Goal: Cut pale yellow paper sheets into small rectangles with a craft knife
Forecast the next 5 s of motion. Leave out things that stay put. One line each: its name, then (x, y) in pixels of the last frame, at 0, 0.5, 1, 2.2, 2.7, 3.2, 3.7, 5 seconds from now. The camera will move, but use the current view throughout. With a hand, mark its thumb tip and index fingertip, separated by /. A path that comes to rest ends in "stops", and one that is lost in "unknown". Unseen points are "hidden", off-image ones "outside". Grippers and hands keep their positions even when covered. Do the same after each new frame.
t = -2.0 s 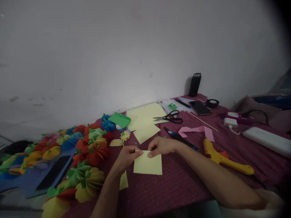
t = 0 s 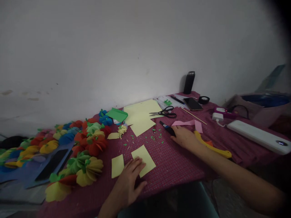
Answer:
blue and black craft knife: (170, 130) (167, 144) (172, 145) (166, 181) (168, 178) (168, 175) (167, 171) (164, 167)
left hand: (143, 182)/(147, 165) (140, 179)/(145, 164) (140, 170)/(146, 167) (146, 166)/(149, 155) unknown
right hand: (173, 136)/(173, 130) (172, 147)/(166, 139) (157, 159)/(154, 152) (176, 188)/(162, 176) (176, 185)/(164, 173) (178, 183)/(165, 172) (174, 177)/(163, 167) (170, 172)/(160, 163)

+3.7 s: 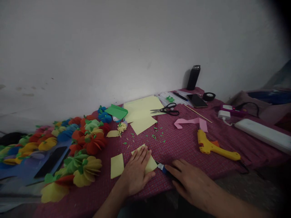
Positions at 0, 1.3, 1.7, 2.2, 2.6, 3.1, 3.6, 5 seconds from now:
blue and black craft knife: (170, 174) (166, 168) (166, 166) (162, 164) (163, 162) (161, 159) (158, 156) (172, 131)
right hand: (178, 180)/(165, 169) (173, 175)/(162, 164) (172, 172)/(161, 161) (165, 168)/(157, 159) (167, 167)/(158, 157) (165, 163)/(157, 155) (161, 160)/(154, 152) (166, 142)/(162, 138)

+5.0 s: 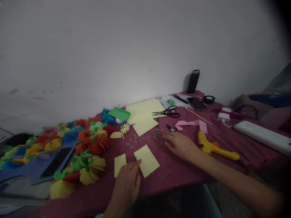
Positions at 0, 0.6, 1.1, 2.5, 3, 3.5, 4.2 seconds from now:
pale yellow folded paper: (147, 160) (147, 160) (151, 139) (148, 141) (144, 140) stops
left hand: (137, 172)/(142, 161) (142, 187)/(149, 171) (141, 163)/(144, 154) (140, 139)/(141, 137) (142, 137)/(137, 131) stops
right hand: (167, 143)/(164, 139) (145, 152)/(145, 149) (155, 132)/(151, 129) (152, 135)/(148, 136) (150, 135)/(147, 134) (148, 137)/(151, 142) (148, 140)/(151, 143)

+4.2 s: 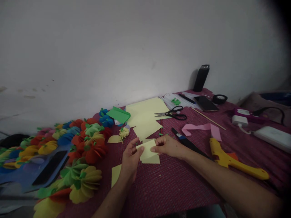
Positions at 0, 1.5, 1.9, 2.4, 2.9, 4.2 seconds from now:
pale yellow folded paper: (147, 150) (144, 152) (140, 149) (150, 155) (153, 150) (152, 157)
left hand: (144, 146)/(139, 138) (149, 150)/(152, 149) (145, 148)/(148, 147) (146, 148)/(150, 147) (143, 146)/(150, 155) (150, 150)/(151, 150)
right hand: (152, 150)/(155, 153) (151, 149)/(153, 152) (156, 143)/(157, 146) (153, 147)/(155, 150) (156, 142)/(160, 144) (151, 148)/(153, 152)

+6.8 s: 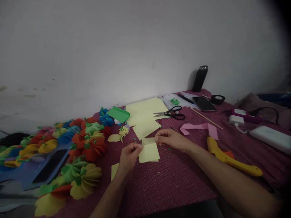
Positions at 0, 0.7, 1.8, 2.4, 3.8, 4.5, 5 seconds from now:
pale yellow folded paper: (149, 153) (158, 151) (152, 158) (155, 150) (151, 159) (138, 157) (111, 164)
left hand: (144, 146)/(144, 150) (142, 147)/(142, 153) (149, 151)/(150, 154) (144, 145)/(147, 151) (149, 150)/(149, 156) (133, 158)/(131, 161) (114, 161)/(115, 157)
right hand: (156, 141)/(155, 143) (157, 142)/(158, 145) (152, 150)/(153, 153) (156, 142)/(158, 144) (153, 152)/(156, 154) (147, 158)/(149, 161) (148, 156)/(148, 158)

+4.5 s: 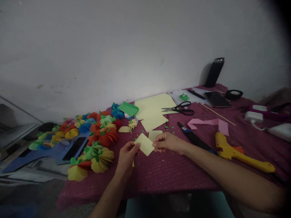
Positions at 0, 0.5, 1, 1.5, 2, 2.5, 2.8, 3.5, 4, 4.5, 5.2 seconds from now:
pale yellow folded paper: (145, 144) (122, 148) (126, 158) (128, 158) (128, 159) (125, 157) stops
pale yellow paper piece: (154, 136) (154, 136) (154, 136) (154, 136) (154, 136) (154, 140) (149, 146) (156, 151) (150, 146) (153, 149) (154, 148)
left hand: (141, 144)/(139, 147) (124, 145)/(125, 143) (123, 155)/(121, 146) (123, 157)/(122, 150) (120, 160)/(121, 152) (125, 152)/(119, 143) (138, 145)/(131, 137) (154, 140)/(152, 144) (145, 136)/(143, 142) (153, 141)/(151, 144) (149, 138)/(150, 140)
right hand: (153, 145)/(155, 148) (154, 143)/(154, 146) (155, 146)/(155, 148) (155, 148)/(154, 150) (155, 150)/(155, 152) (151, 148)/(150, 150) (151, 143)/(155, 149) (154, 143)/(160, 147) (159, 141)/(162, 145) (155, 142)/(157, 146) (159, 143)/(162, 146)

